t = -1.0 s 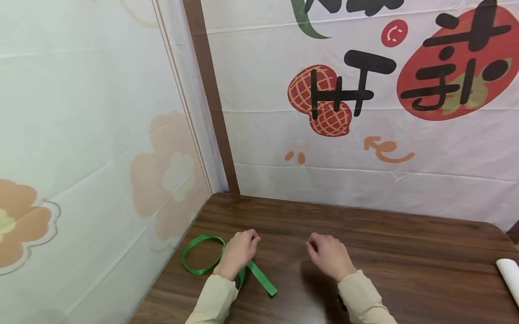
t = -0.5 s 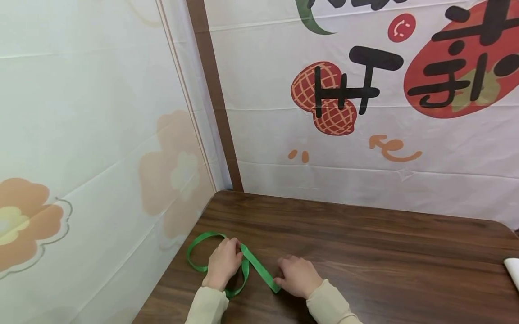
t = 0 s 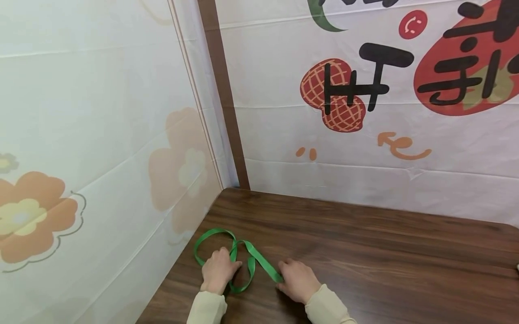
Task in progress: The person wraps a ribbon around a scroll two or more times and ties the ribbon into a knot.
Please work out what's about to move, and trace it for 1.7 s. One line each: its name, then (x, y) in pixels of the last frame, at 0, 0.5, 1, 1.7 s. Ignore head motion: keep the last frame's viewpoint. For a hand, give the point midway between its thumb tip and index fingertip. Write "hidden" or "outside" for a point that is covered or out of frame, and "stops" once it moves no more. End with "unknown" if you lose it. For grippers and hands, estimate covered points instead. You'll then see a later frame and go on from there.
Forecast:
right hand: (269, 281) (276, 277) (286, 273) (316, 269)

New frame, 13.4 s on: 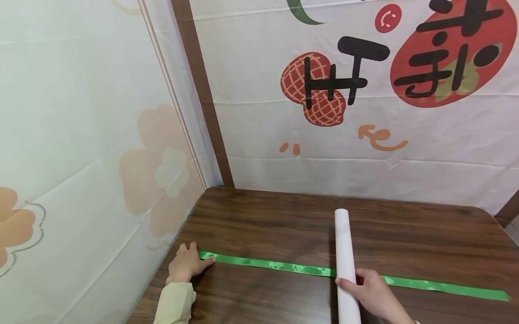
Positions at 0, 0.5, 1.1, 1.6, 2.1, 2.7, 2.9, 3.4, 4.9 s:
green satin ribbon: (331, 272) (320, 270) stops
white paper scroll: (346, 274) (334, 279) (333, 281) stops
right hand: (330, 281) (319, 290) (319, 293) (319, 292) (318, 291) (316, 290) (315, 290) (322, 286) (458, 298)

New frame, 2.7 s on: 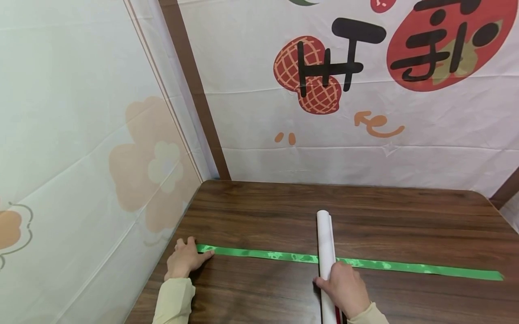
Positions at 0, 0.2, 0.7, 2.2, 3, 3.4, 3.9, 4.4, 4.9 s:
right hand: (313, 280) (312, 280) (320, 276) (455, 284) (446, 280) (438, 275) (434, 268) (439, 263) (438, 243)

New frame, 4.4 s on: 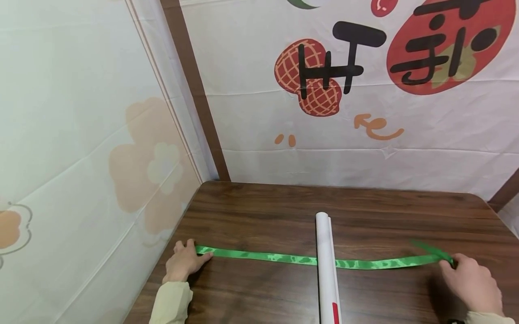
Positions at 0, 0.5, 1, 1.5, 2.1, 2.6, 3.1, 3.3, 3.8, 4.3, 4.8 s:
green satin ribbon: (315, 262) (314, 261) (314, 261) (312, 261) (312, 261) (308, 261) (296, 258) (294, 258) (302, 260) (308, 253) (308, 254)
left hand: (191, 247) (191, 247) (191, 247) (190, 247) (192, 243) (263, 237) (279, 252) (273, 247) (247, 231) (223, 217) (218, 225)
right hand: (436, 264) (436, 244) (410, 228) (364, 217) (328, 225) (298, 245) (287, 257) (286, 256) (298, 253) (313, 265) (314, 281)

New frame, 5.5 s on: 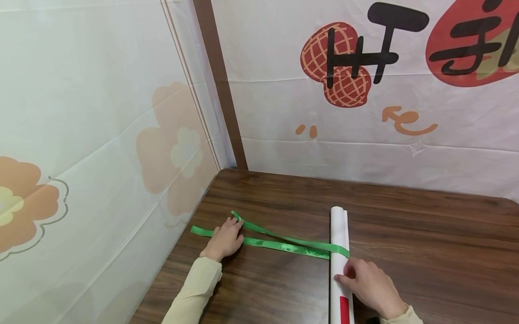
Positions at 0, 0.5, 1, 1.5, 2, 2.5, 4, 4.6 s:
green satin ribbon: (321, 248) (320, 250) (320, 250) (320, 250) (321, 249) (321, 249) (325, 253) (331, 252)
left hand: (232, 227) (232, 226) (230, 229) (230, 239) (230, 242) (233, 258) (308, 280) (298, 264)
right hand: (329, 277) (330, 278) (330, 278) (331, 278) (332, 278) (333, 278) (312, 270) (328, 267)

